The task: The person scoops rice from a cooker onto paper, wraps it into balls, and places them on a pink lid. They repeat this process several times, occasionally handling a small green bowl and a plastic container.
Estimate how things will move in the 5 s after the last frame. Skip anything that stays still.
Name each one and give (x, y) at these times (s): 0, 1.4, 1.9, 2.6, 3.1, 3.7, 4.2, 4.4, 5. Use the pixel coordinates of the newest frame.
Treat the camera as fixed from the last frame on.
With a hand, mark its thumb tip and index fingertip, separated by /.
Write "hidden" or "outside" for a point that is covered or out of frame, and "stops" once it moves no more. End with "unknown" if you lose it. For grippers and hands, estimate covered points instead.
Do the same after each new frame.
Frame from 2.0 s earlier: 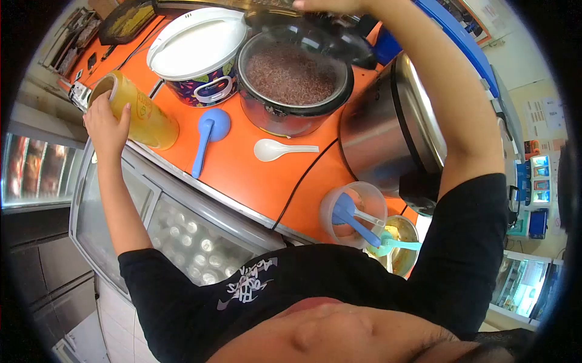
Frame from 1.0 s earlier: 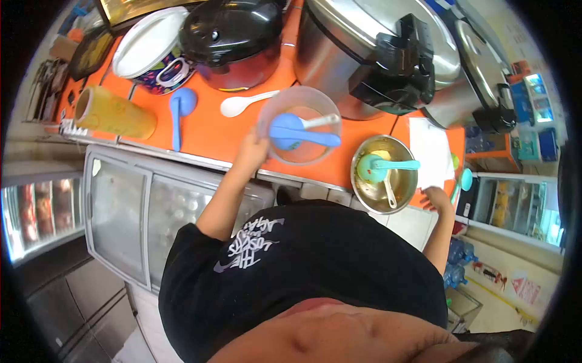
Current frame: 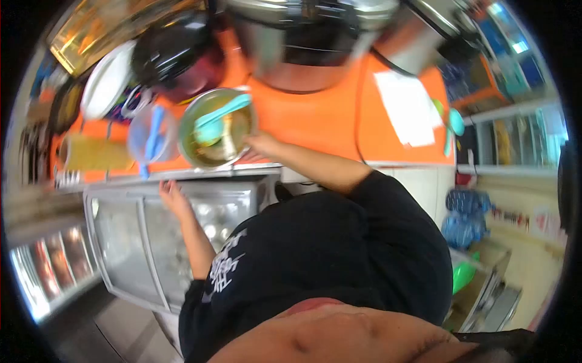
stack of white wrapping paper: (407, 109) (450, 132) (386, 118) (381, 115) stops
teal rice scoop: (455, 125) (455, 125) (455, 125) (456, 103) outside outside (307, 10) (312, 19) outside
large steel rice cooker lid: (309, 9) (309, 9) (309, 9) outside outside outside stops
left hand: (172, 179)/(163, 177) (353, 121)/(341, 115) (384, 147)/(384, 130) outside unknown
right hand: (240, 134)/(240, 139) (475, 105)/(468, 100) (416, 112)/(419, 102) (456, 119)/(454, 117) unknown

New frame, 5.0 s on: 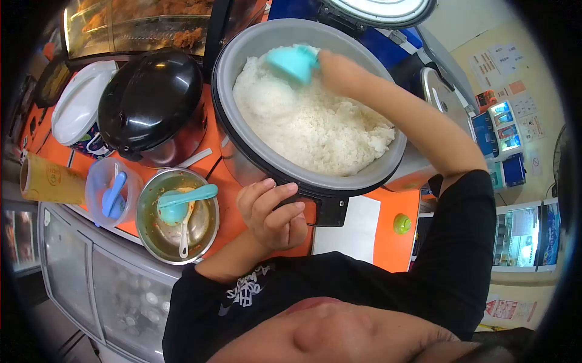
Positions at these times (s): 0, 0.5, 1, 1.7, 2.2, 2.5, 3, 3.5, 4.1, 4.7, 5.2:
teal rice scoop: (295, 64) (298, 140) (345, 132) (349, 233) (389, 225) (397, 222) stops
rice ball with white paper wrapper: hidden hidden (336, 131) (346, 213) (347, 236) (347, 236) (351, 238) (338, 228) stops
left hand: (292, 206)/(298, 202) (291, 206)/(295, 202) (295, 200)/(299, 192) (329, 278)/(339, 264) (322, 272)/(333, 258) (317, 267)/(324, 256) (329, 268)/(332, 255) (323, 226)/(317, 224) (312, 241)/(303, 245) (326, 223)/(318, 214) (317, 217)/(307, 208)
right hand: (315, 68)/(323, 65) (332, 148)/(344, 144) (374, 150)/(374, 160) (347, 244)/(353, 231) (385, 233)/(396, 222) (368, 250)/(370, 235) (359, 257)/(361, 254) (352, 222)/(354, 222) (359, 227)/(361, 225) (344, 206)/(343, 195) (364, 216)/(352, 205)

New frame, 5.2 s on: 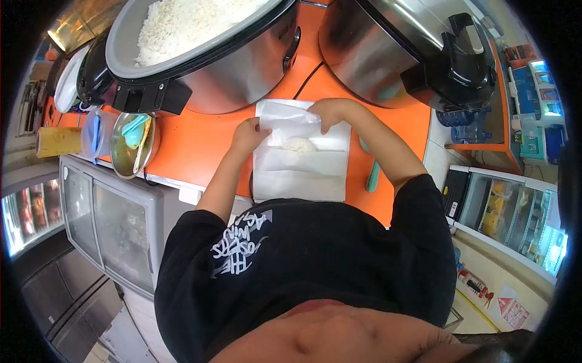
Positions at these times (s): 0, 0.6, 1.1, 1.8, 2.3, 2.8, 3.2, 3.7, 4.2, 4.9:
rice ball with white paper wrapper: (298, 147) (297, 160) (297, 141) (299, 145) (331, 168) (294, 175) (252, 163) (210, 134) (229, 160) (260, 176)
left hand: (267, 133)/(259, 123) (270, 168)/(271, 152) (274, 150)/(272, 140) (283, 135)/(291, 125) (324, 169)/(319, 157) (306, 189)/(303, 156) (259, 179)/(258, 155) (226, 149)/(215, 121) (244, 170)/(239, 142) (260, 184)/(272, 163)
right hand: (324, 133)/(312, 119) (300, 171)/(289, 155) (322, 142)/(325, 136) (305, 152)/(319, 141) (357, 163)/(334, 149) (317, 232)/(316, 230) (304, 193)/(314, 189) (315, 173)/(314, 170) (331, 127)/(332, 124) (323, 220)/(328, 209)

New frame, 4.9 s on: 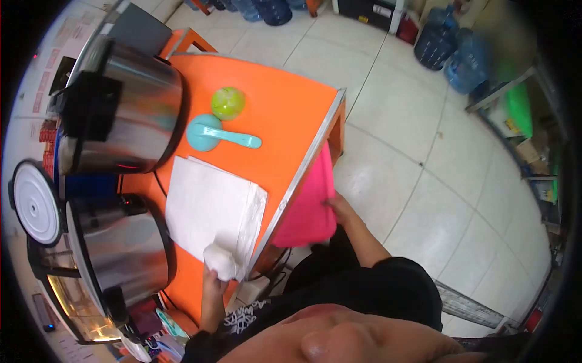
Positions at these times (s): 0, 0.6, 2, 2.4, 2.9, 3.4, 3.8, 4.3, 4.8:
small green bowl: (227, 103) (227, 103) (193, 289) (203, 299) stops
rice ball with white paper wrapper: (220, 261) (215, 228) (215, 235) (214, 234) (203, 233) (236, 52) (234, 59) (212, 88) (212, 88)
pink plastic lid: (307, 200) (464, 222) (263, 90) (257, 104) (257, 104) (257, 104) (257, 104) (256, 131) (261, 122)
left hand: (211, 270)/(215, 245) (211, 230)/(198, 225) (201, 287)/(178, 286) (201, 253)/(186, 249) (185, 243)/(196, 243) (222, 255)/(210, 236) (224, 259)/(217, 242) (221, 242)/(206, 227) (224, 244)/(202, 232)
right hand: (322, 198)/(315, 186) (452, 281)/(473, 250) (258, 151)/(244, 128) (218, 223)/(226, 202) (186, 226)/(198, 214) (229, 48)/(234, 39) (226, 59)/(239, 44) (219, 77)/(220, 59) (244, 62)/(245, 47)

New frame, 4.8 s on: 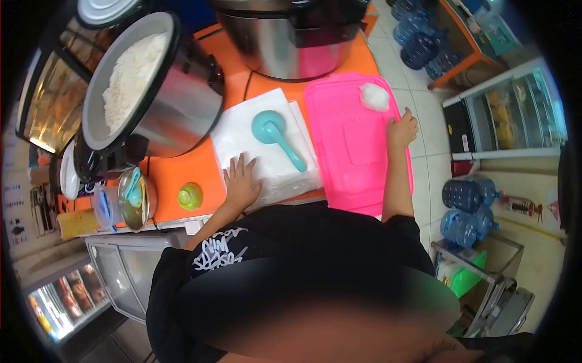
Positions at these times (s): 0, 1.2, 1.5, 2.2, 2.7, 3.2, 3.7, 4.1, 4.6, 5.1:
teal rice scoop: (271, 130) (123, 112) (107, 95) (125, 115) (136, 83) (257, 148) (280, 128) (344, 110) stops
rice ball with white paper wrapper: hidden hidden hidden hidden (121, 93) (195, 123) (252, 149) (252, 149) (257, 158) (259, 157)
left hand: (260, 180)/(253, 157) (109, 162)/(100, 160) (113, 160)/(103, 159) (113, 160)/(105, 161) (107, 160)/(98, 158) (262, 201)/(268, 183) (249, 201)/(256, 184) (238, 200)/(239, 192) (225, 177)/(224, 177) (217, 148)/(214, 151)
right hand: (395, 113)/(405, 107) (119, 107)/(118, 103) (107, 88)/(103, 84) (120, 113)/(123, 103) (138, 72)/(142, 89) (265, 157)/(258, 140) (291, 141)/(292, 121) (313, 135)/(311, 107) (293, 156)/(292, 155) (266, 125)/(262, 113)

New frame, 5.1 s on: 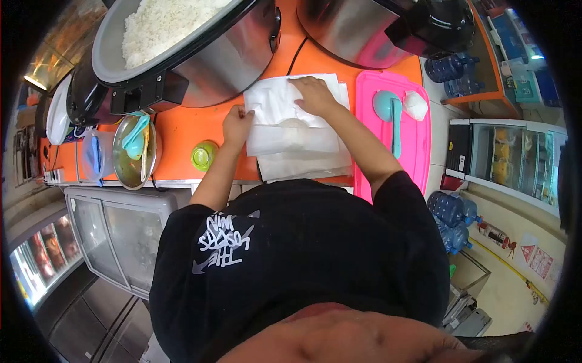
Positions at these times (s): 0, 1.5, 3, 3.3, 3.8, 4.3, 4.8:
teal rice scoop: (389, 109) (389, 109) (389, 107) (373, 51) outside (163, 21) (145, 46)
rice ball with white paper wrapper: (292, 129) (292, 131) (415, 130) stops
left hand: (251, 109)/(245, 111) (271, 131)/(274, 122) (231, 125)/(219, 108) (125, 91)/(97, 89) (132, 102)/(114, 97) (134, 103)/(121, 99) (138, 101)/(125, 99)
right hand: (306, 97)/(304, 84) (311, 125)/(311, 121) (392, 120)/(404, 109) (382, 70)/(399, 27) outside (183, 10)/(175, 7) (161, 30)/(164, 17)

